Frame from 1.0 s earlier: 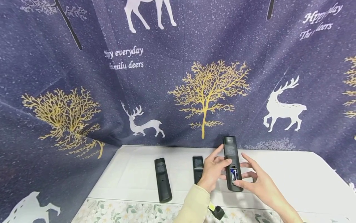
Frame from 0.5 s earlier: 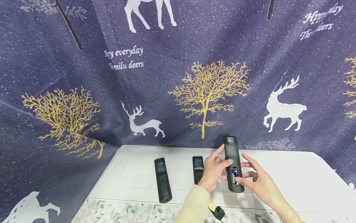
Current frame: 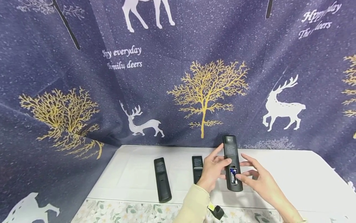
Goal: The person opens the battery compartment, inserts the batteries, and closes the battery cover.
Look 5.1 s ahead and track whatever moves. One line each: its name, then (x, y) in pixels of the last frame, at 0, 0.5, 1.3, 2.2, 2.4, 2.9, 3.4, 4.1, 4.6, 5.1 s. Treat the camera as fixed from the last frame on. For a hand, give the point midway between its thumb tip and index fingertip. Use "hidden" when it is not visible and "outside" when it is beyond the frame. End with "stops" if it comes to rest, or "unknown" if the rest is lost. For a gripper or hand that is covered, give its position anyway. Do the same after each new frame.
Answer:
black battery cover: hidden (256, 185) (256, 182) (257, 184) (256, 182) (248, 174) (239, 175) (233, 175) stops
right hand: (239, 165) (246, 167) (254, 180) (257, 180) (256, 178) (249, 168) (239, 169) (232, 170) (237, 157) (234, 157)

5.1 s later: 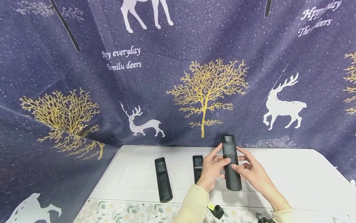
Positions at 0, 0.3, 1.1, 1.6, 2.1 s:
long black remote control: (231, 162) (232, 162) (240, 175) (243, 180) (242, 181)
black battery cover: (233, 175) (234, 175) (241, 187) (243, 192) (243, 193)
left hand: (226, 152) (226, 152) (237, 168) (240, 177) (240, 177)
right hand: (235, 156) (235, 157) (244, 168) (247, 174) (246, 176)

